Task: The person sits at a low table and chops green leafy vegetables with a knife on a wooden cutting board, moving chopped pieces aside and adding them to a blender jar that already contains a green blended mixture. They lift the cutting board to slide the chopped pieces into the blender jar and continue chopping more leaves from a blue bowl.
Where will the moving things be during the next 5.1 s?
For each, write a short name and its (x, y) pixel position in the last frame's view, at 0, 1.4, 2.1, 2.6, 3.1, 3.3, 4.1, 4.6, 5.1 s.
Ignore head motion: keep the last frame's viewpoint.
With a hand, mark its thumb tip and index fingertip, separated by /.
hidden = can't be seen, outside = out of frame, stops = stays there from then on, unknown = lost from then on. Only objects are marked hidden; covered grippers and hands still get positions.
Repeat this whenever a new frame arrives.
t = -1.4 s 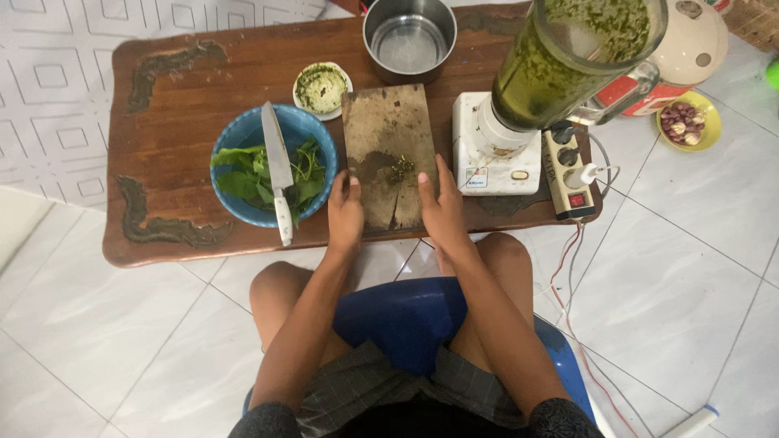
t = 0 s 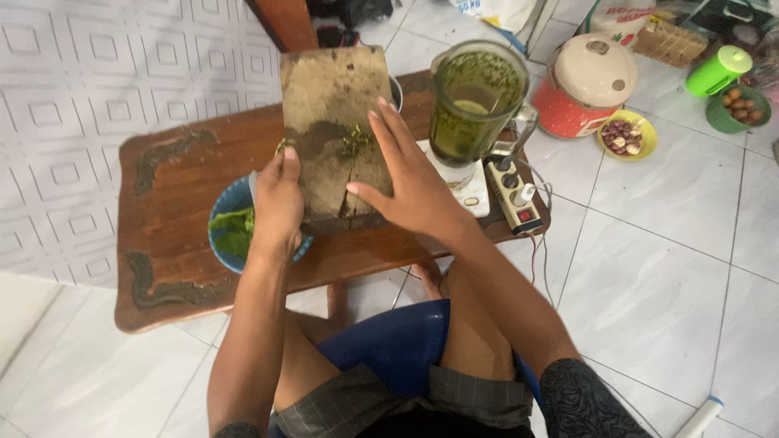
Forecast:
wooden cutting board: (337, 134) (416, 66) (410, 69) (406, 68) (402, 67) (404, 66) (400, 67) (407, 64) (407, 65)
pile of chopped green bits: (355, 141) (458, 72) hidden hidden hidden hidden hidden hidden hidden
left hand: (289, 149)/(309, 148) (372, 20)/(377, 57) (367, 26)/(372, 56) (363, 27)/(373, 51) (360, 26)/(371, 58) (359, 27)/(364, 63) (356, 32)/(362, 69) (359, 31)/(365, 70) (359, 33)/(368, 65)
right hand: (350, 188)/(374, 110) (479, 71)/(467, 63) (496, 84)/(453, 82) (502, 104)/(466, 95) (427, 67)/(381, 55) (473, 91)/(432, 82) (493, 94)/(449, 86) (479, 73)/(435, 59) (508, 90)/(468, 86)

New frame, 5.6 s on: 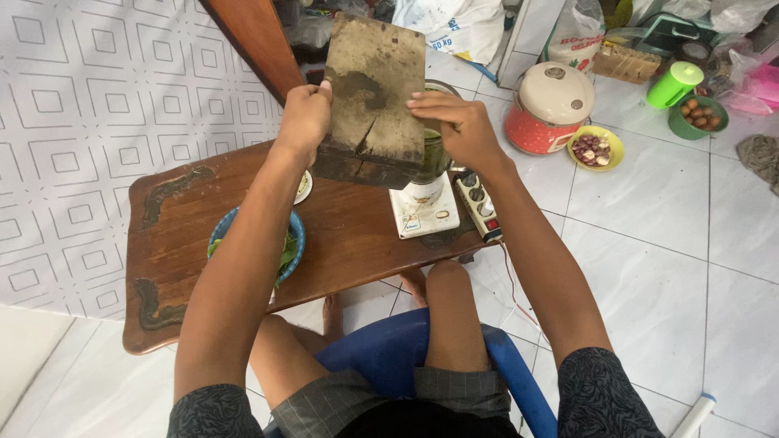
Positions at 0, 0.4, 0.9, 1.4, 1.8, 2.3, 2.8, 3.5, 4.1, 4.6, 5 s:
wooden cutting board: (374, 95) (369, 102) (316, 172) (353, 227) (347, 218) stops
white-handled kitchen knife: (275, 286) (275, 286) (275, 286) (275, 286) (275, 286) (275, 286) (275, 286) (275, 286) (211, 226) (183, 215) (269, 212)
left hand: (326, 81)/(340, 104) (321, 92)/(334, 116) (280, 214)/(282, 205) (332, 249)/(332, 244) (337, 243)/(333, 237) (327, 242)/(322, 242) (332, 244)/(328, 254) (314, 243)/(312, 264) (284, 257)/(260, 263) (266, 249)/(256, 245) (337, 253)/(337, 247)
right hand: (445, 117)/(410, 113) (441, 108)/(440, 73) (440, 137)/(435, 129) (376, 234)/(382, 204) (371, 228)/(375, 202) (377, 223)/(375, 212) (382, 234)/(397, 240) (386, 227)/(398, 238) (409, 230)/(403, 230) (393, 244)/(395, 245) (354, 269)/(352, 253)

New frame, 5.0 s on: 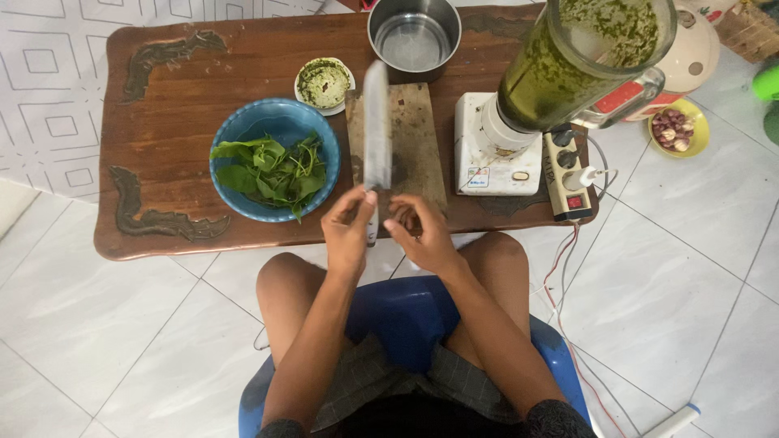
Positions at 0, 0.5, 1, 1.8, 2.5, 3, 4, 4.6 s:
white-handled kitchen knife: (376, 152) (415, 142) (450, 142) (458, 139) (453, 138) (454, 135) (450, 137) (443, 143)
small bunch of green stems: hidden hidden hidden hidden (310, 155) (307, 152) (391, 163) (398, 167)
left hand: (372, 199)/(371, 190) (377, 190)/(381, 176) (317, 166)/(310, 162) (308, 164)/(304, 160) (312, 160)/(305, 153) (304, 155)/(299, 153) (385, 167)/(381, 159) (385, 174)/(392, 161)
right hand: (389, 224)/(391, 204) (409, 198)/(407, 198) (443, 186)/(449, 191) (443, 185)/(448, 189) (443, 186)/(447, 189) (443, 185)/(446, 189) (437, 183)/(445, 197) (437, 186)/(442, 194)

